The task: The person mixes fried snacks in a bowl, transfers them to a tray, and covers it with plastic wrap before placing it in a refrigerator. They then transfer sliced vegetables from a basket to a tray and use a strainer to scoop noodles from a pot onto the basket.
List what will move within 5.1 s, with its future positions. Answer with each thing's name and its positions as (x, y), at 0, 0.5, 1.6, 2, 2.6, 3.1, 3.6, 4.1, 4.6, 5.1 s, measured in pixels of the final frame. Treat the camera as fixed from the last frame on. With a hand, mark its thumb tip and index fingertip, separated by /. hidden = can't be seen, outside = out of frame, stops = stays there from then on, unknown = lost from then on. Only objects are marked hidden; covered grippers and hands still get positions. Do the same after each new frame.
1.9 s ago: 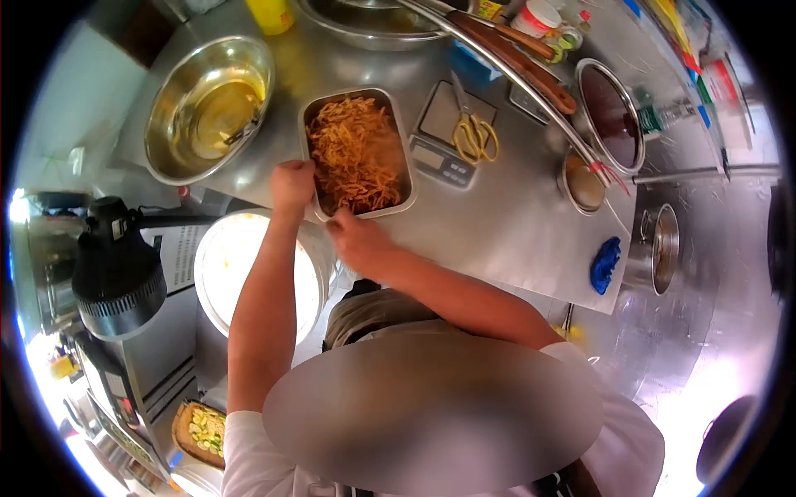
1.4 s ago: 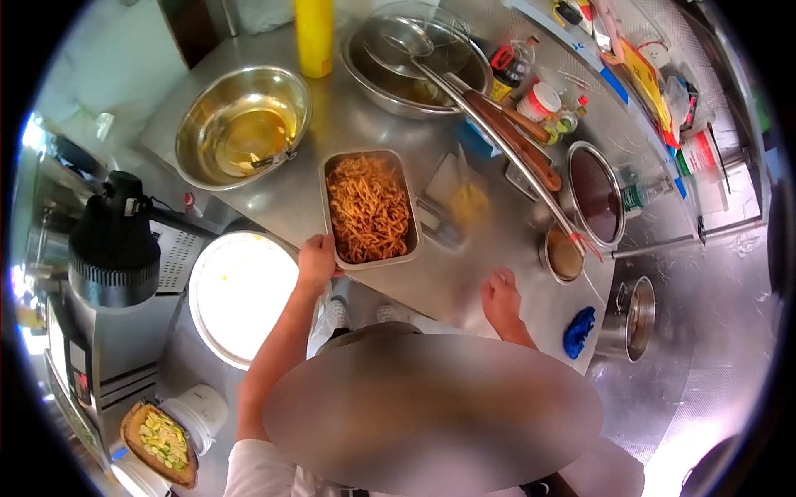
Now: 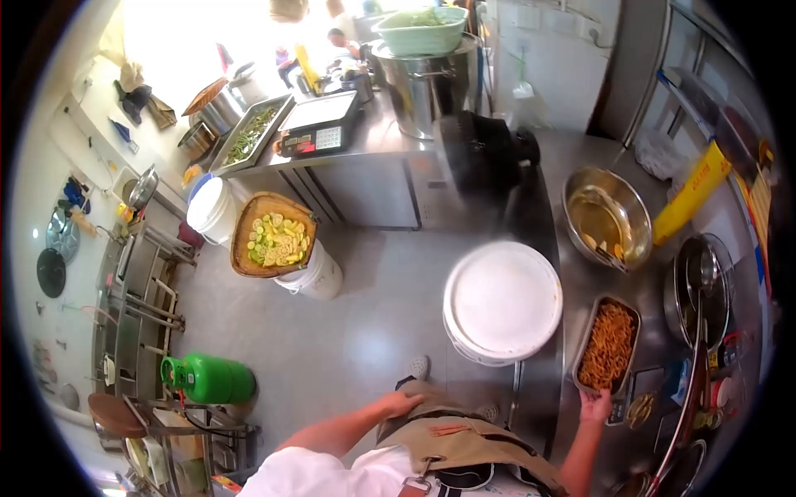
rectangular steel tray of fried snacks: (607, 345) (595, 309) (618, 302) (590, 376) (597, 429) (608, 431) stops
small digital kitchen scale: (637, 398) (637, 398) (637, 398) (637, 398) (647, 364) (641, 364) (647, 353) (650, 315) (657, 298) (748, 304)
yellow-handled scissors: (643, 406) (643, 406) (643, 406) (643, 406) (643, 406) (643, 406) (650, 354) (656, 351) (642, 356) (642, 356)
left hand: (423, 398)/(413, 396) (348, 341)/(346, 345) (443, 252)/(447, 250) (445, 237)/(455, 239) (636, 347)/(629, 341) (633, 342)/(627, 339) (643, 336)/(640, 337) (638, 295)/(637, 294) (634, 285)/(643, 274) (746, 279)/(745, 285)
right hand: (602, 387)/(599, 381) (584, 366)/(584, 365) (611, 333)/(608, 335) (586, 415)/(582, 414) (591, 475)/(592, 473) (644, 416)/(644, 418) (654, 360)/(643, 368) (654, 356)/(648, 363) unknown

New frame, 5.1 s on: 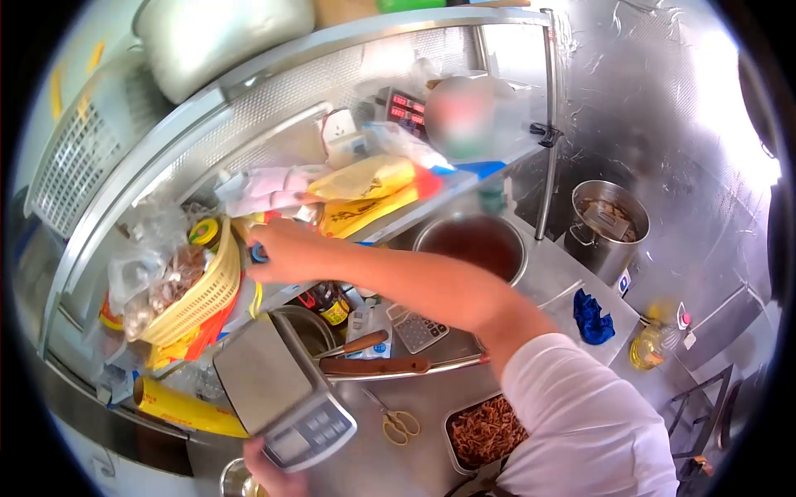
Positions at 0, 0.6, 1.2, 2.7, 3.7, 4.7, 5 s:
small digital kitchen scale: (282, 391) (287, 281) (284, 290) stops
small black gadget with yellow strap: (259, 253) (518, 183) (399, 224) (206, 219) hidden hidden hidden
left hand: (259, 442)/(266, 419) (245, 306)/(251, 305) (333, 315)/(279, 291) outside outside unknown
right hand: (261, 275)/(263, 246) (529, 175)/(512, 172) (406, 225)/(402, 223) (194, 194)/(214, 198) outside unknown

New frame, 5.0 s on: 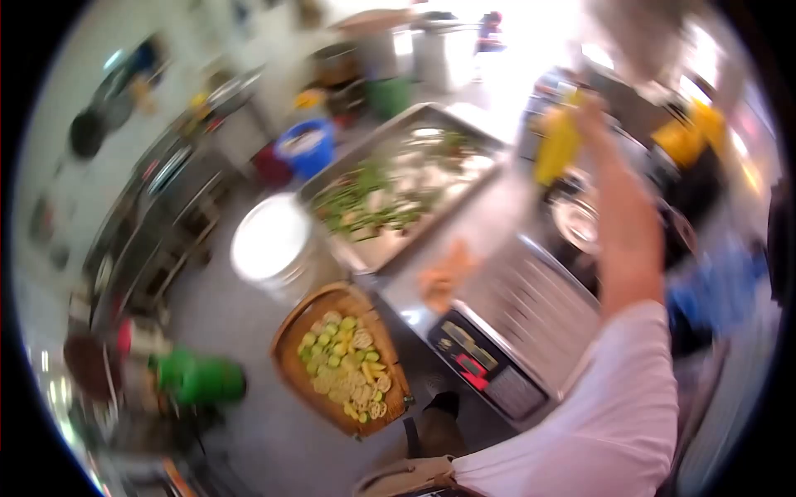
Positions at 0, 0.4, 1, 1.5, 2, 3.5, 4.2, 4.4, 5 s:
yellow plastic wrap roll: (561, 139) (569, 140) (466, 322) outside outside hidden hidden hidden hidden
left hand: (315, 496)/(316, 495) (355, 483)/(355, 484) (380, 495)/(381, 491) outside unknown
right hand: (554, 109)/(563, 101) (577, 115)/(589, 111) (586, 246)/(595, 198) outside unknown

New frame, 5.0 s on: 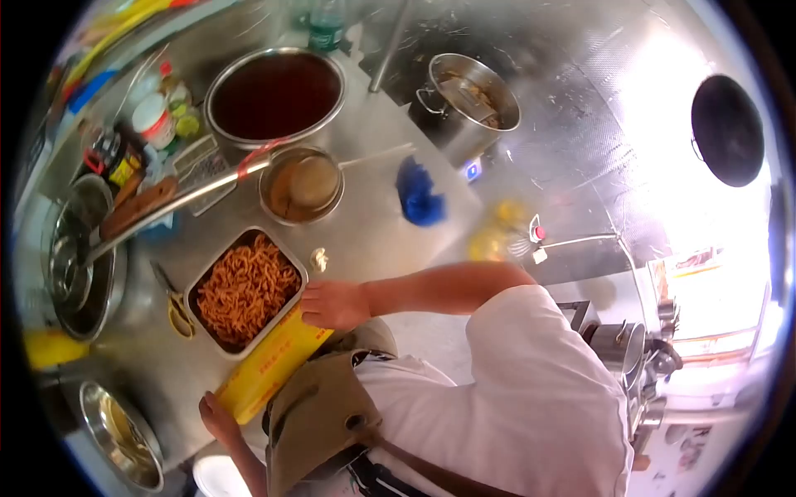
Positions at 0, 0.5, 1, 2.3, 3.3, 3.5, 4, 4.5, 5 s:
yellow plastic wrap roll: (272, 363) (281, 375) (287, 370) (290, 364) (291, 373) stops
left hand: (214, 396)/(210, 395) (273, 406)/(265, 401) (266, 415)/(265, 416) (223, 429)/(221, 426) (162, 283)/(168, 285) (165, 296)/(171, 298) (190, 302)/(192, 307) (180, 320)/(196, 334) (196, 331)/(199, 336)
right hand: (324, 325)/(321, 318) (313, 324)/(318, 317) (304, 330)/(302, 328) (300, 309)/(299, 304) (239, 206)/(244, 209) (252, 218)/(257, 221) (278, 237)/(282, 237) (291, 244)/(296, 260) (294, 251)/(301, 254)

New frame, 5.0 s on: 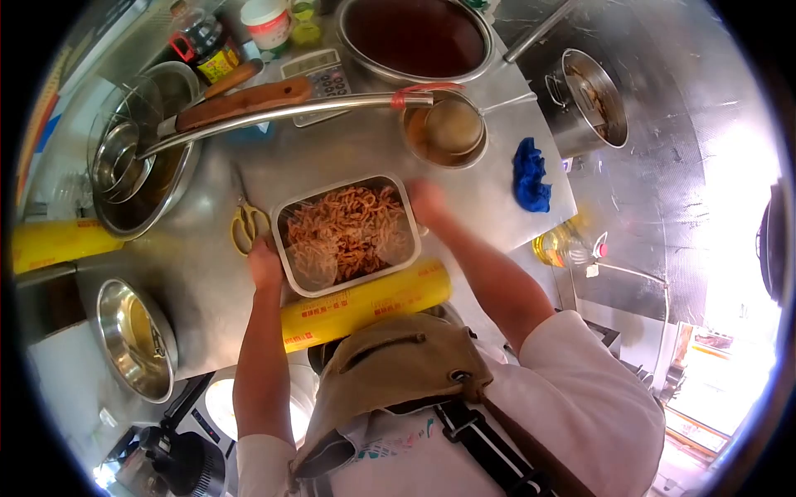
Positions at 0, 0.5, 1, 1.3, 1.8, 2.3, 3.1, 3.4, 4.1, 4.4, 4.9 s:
rectangular steel tray of fried snacks: (346, 235) (346, 235) (346, 235) (362, 270) (362, 249) stops
yellow plastic wrap roll: (363, 307) (363, 307) (373, 316) (405, 332) (415, 328) (427, 316) (428, 364) (441, 412) (463, 422) (460, 420) (470, 422)
left hand: (268, 238)/(268, 244) (295, 226)/(276, 209) (294, 319)/(279, 330) (331, 361)/(323, 368) (348, 365)/(334, 356) (356, 354)/(358, 347) (406, 427)/(414, 425) (437, 456)/(446, 458) (457, 439)/(462, 447) (455, 437)/(458, 445) (465, 425)/(467, 435)
right hand: (408, 186)/(412, 190) (398, 202)/(400, 188) (301, 212)/(321, 206) (302, 246)/(317, 235) (327, 346)/(315, 334) (358, 350)/(358, 337) (288, 272)/(287, 262) (303, 292)/(302, 283) (425, 253)/(427, 270) (420, 220)/(424, 237) (420, 292)/(417, 288)

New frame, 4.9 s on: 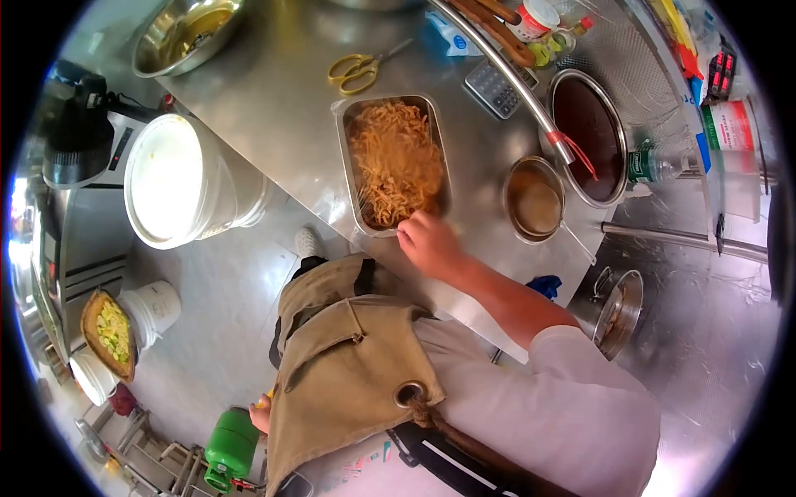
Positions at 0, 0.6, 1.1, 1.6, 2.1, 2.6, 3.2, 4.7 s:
rectangular steel tray of fried snacks: (396, 164) (396, 164) (391, 157) (398, 160) (398, 160) (441, 172) (367, 184) (149, 234)
yellow plastic wrap roll: (266, 400) (265, 389) (264, 381) (272, 389) (308, 417) (251, 377) (68, 352) hidden
left hand: (263, 397)/(254, 406) (257, 391)/(247, 401) (255, 383)/(245, 393) (260, 389)/(250, 397) (294, 425)/(284, 432) (225, 387)/(215, 390) (50, 345)/(45, 337) unknown
right hand: (402, 236)/(404, 231) (402, 249)/(405, 247) (419, 215)/(400, 227) (362, 248)/(365, 229) (300, 109)/(317, 114) (479, 182)/(469, 180) (379, 226)/(377, 212) (100, 271)/(117, 257)

